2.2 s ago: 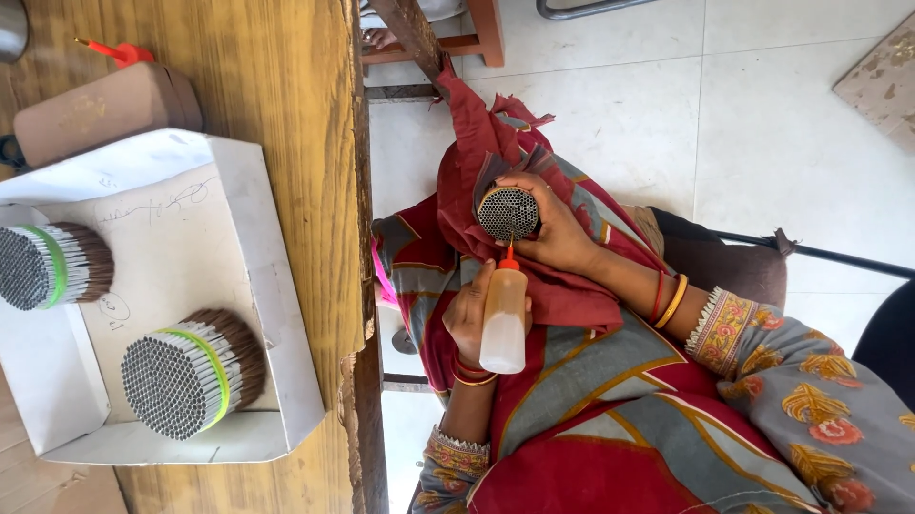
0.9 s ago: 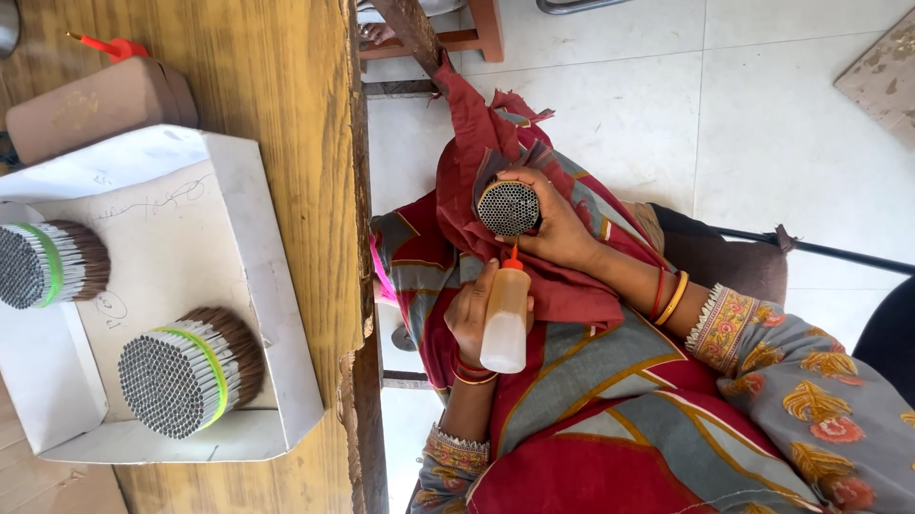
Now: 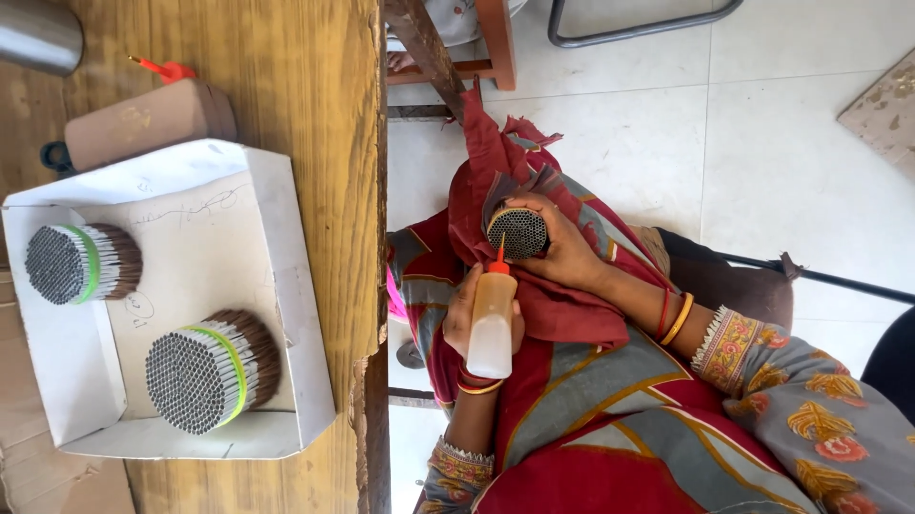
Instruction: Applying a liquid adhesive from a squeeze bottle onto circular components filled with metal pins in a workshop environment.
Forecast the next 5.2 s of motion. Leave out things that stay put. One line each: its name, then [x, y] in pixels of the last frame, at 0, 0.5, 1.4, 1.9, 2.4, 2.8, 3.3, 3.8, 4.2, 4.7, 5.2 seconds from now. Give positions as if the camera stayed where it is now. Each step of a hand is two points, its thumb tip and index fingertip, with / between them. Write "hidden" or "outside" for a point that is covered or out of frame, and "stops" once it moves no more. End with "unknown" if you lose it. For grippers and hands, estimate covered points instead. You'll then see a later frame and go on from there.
translucent squeeze bottle with red nozzle: [492, 317] [499, 304] [501, 303] [504, 304] [504, 306] [505, 307] [506, 308] [507, 311] [505, 316] [458, 312] [432, 279]
left hand: [516, 296]/[475, 265] [522, 280]/[479, 257] [525, 280]/[482, 255] [527, 283]/[492, 260] [527, 284]/[488, 260] [530, 284]/[487, 256] [529, 288]/[487, 259] [531, 291]/[491, 267] [530, 295]/[490, 267] [477, 301]/[460, 268] [438, 271]/[447, 242]

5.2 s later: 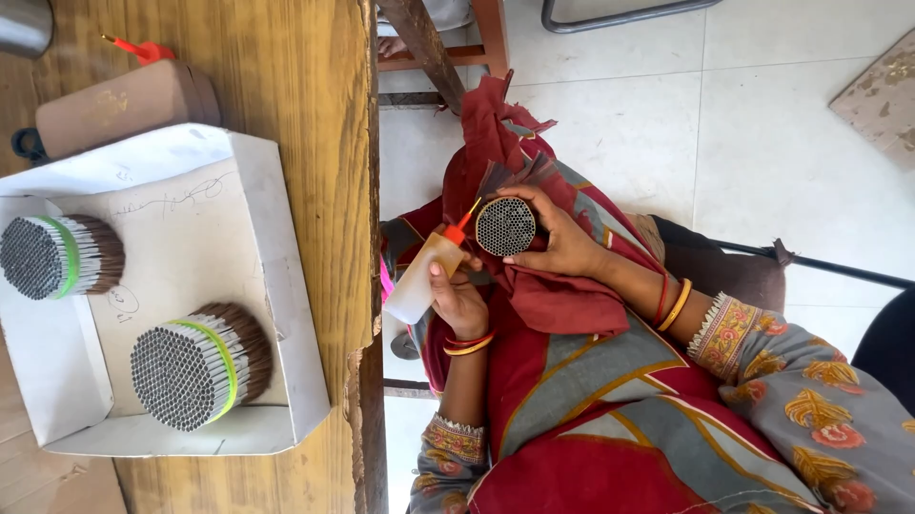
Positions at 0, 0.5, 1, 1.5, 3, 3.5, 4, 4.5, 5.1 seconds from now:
translucent squeeze bottle with red nozzle: [426, 274] [434, 270] [435, 274] [496, 308] [511, 305] [521, 308] [518, 305] [522, 312] [512, 303]
left hand: [432, 266]/[441, 237] [438, 263]/[449, 232] [439, 267]/[449, 230] [524, 287]/[487, 254] [536, 285]/[494, 252] [546, 285]/[505, 255] [543, 284]/[499, 252] [549, 291]/[505, 258] [536, 280]/[491, 250]

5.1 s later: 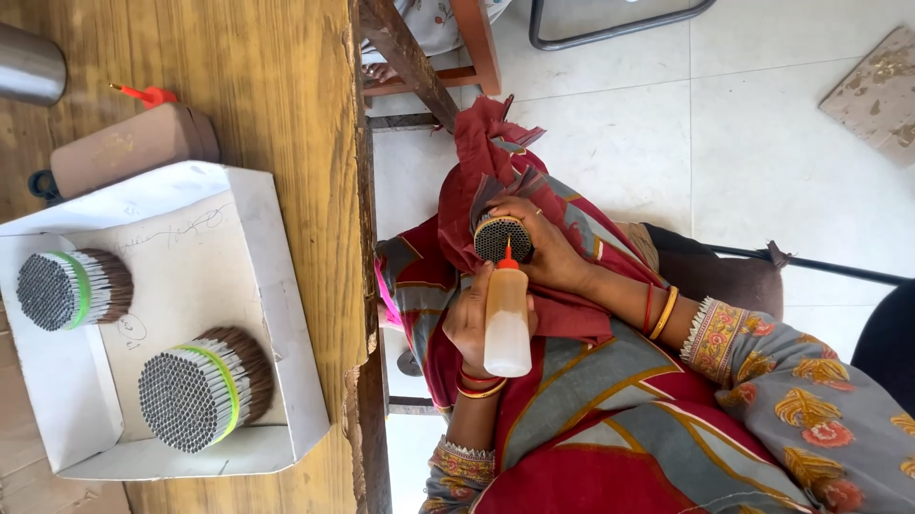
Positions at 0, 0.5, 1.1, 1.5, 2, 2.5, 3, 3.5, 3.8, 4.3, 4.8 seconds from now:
translucent squeeze bottle with red nozzle: [508, 314] [503, 310] [433, 282] [433, 262] [482, 314] [497, 308] [503, 302] [503, 302] [505, 306] [504, 306] [497, 303]
left hand: [531, 291]/[485, 263] [527, 284]/[481, 259] [440, 271]/[445, 236] [443, 250]/[448, 218] [510, 293]/[470, 260] [523, 286]/[480, 255] [528, 281]/[485, 250] [527, 280]/[493, 256] [530, 285]/[490, 255] [531, 285]/[488, 254] [523, 282]/[478, 251]
right hand: [494, 267]/[495, 213] [496, 268]/[495, 219] [497, 269]/[502, 193] [495, 264]/[516, 197] [507, 261]/[514, 204] [511, 262]/[517, 212] [510, 262]/[517, 211] [510, 261]/[517, 208] stops

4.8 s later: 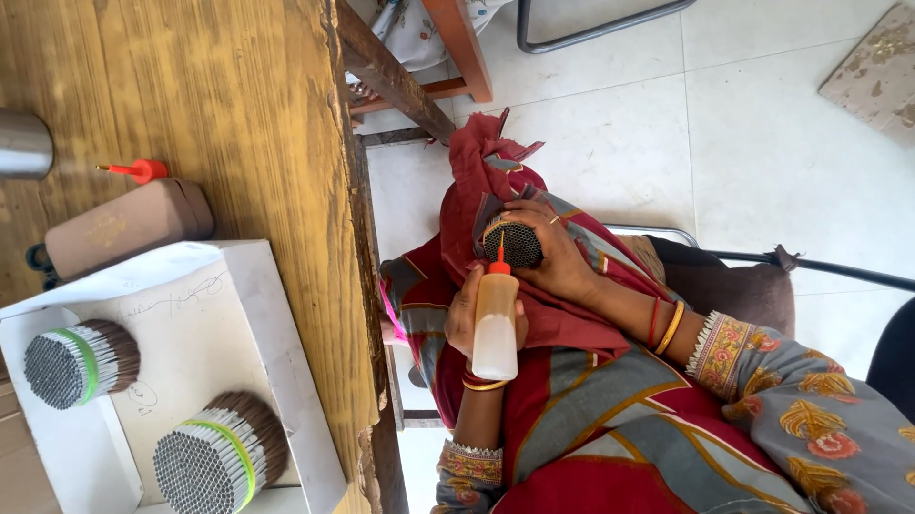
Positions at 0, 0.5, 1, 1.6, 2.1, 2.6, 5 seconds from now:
translucent squeeze bottle with red nozzle: [496, 318] [499, 310] [498, 310] [503, 311] [500, 312] [500, 314] [449, 291]
round bundle of metal tubes with tan band: [512, 244] [510, 244] [510, 245] [509, 242] [510, 240] [511, 239] [518, 266]
left hand: [520, 295]/[472, 268] [523, 285]/[478, 262] [522, 287]/[476, 261] [525, 290]/[482, 265] [526, 290]/[484, 265] [525, 292]/[483, 265] [438, 283]/[453, 265]
right hand: [506, 268]/[507, 216] [502, 266]/[505, 218] [503, 267]/[505, 217] [501, 263]/[505, 215] [500, 261]/[506, 212] [501, 261]/[506, 211] [504, 292]/[521, 228]

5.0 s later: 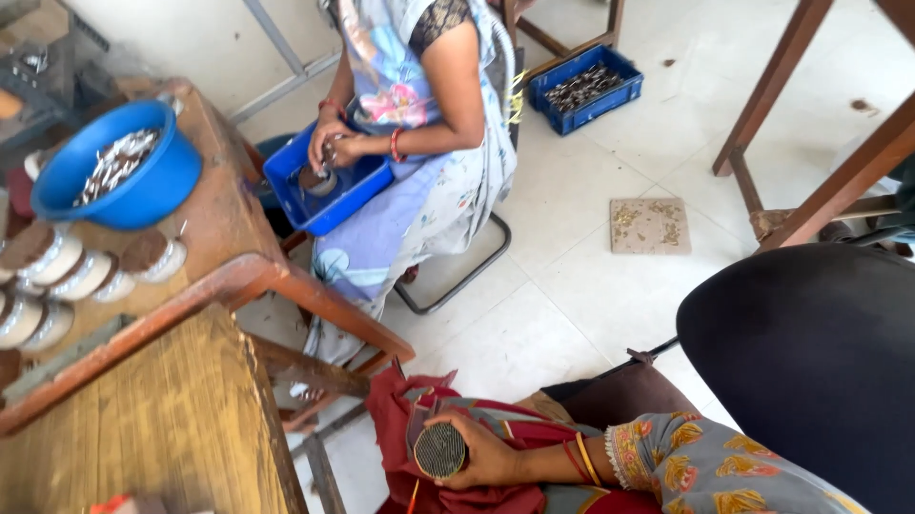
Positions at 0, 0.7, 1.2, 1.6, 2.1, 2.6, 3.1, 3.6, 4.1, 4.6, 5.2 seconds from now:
translucent squeeze bottle with red nozzle: [410, 507] outside outside outside outside [447, 513] outside outside stops
left hand: [395, 504]/[405, 478] outside/[393, 484] [444, 500]/[407, 489] [453, 482]/[411, 478] [456, 483]/[414, 478] [456, 482]/[418, 479] [459, 482]/[416, 479] [459, 484]/[416, 478] [458, 487]/[415, 481] stops

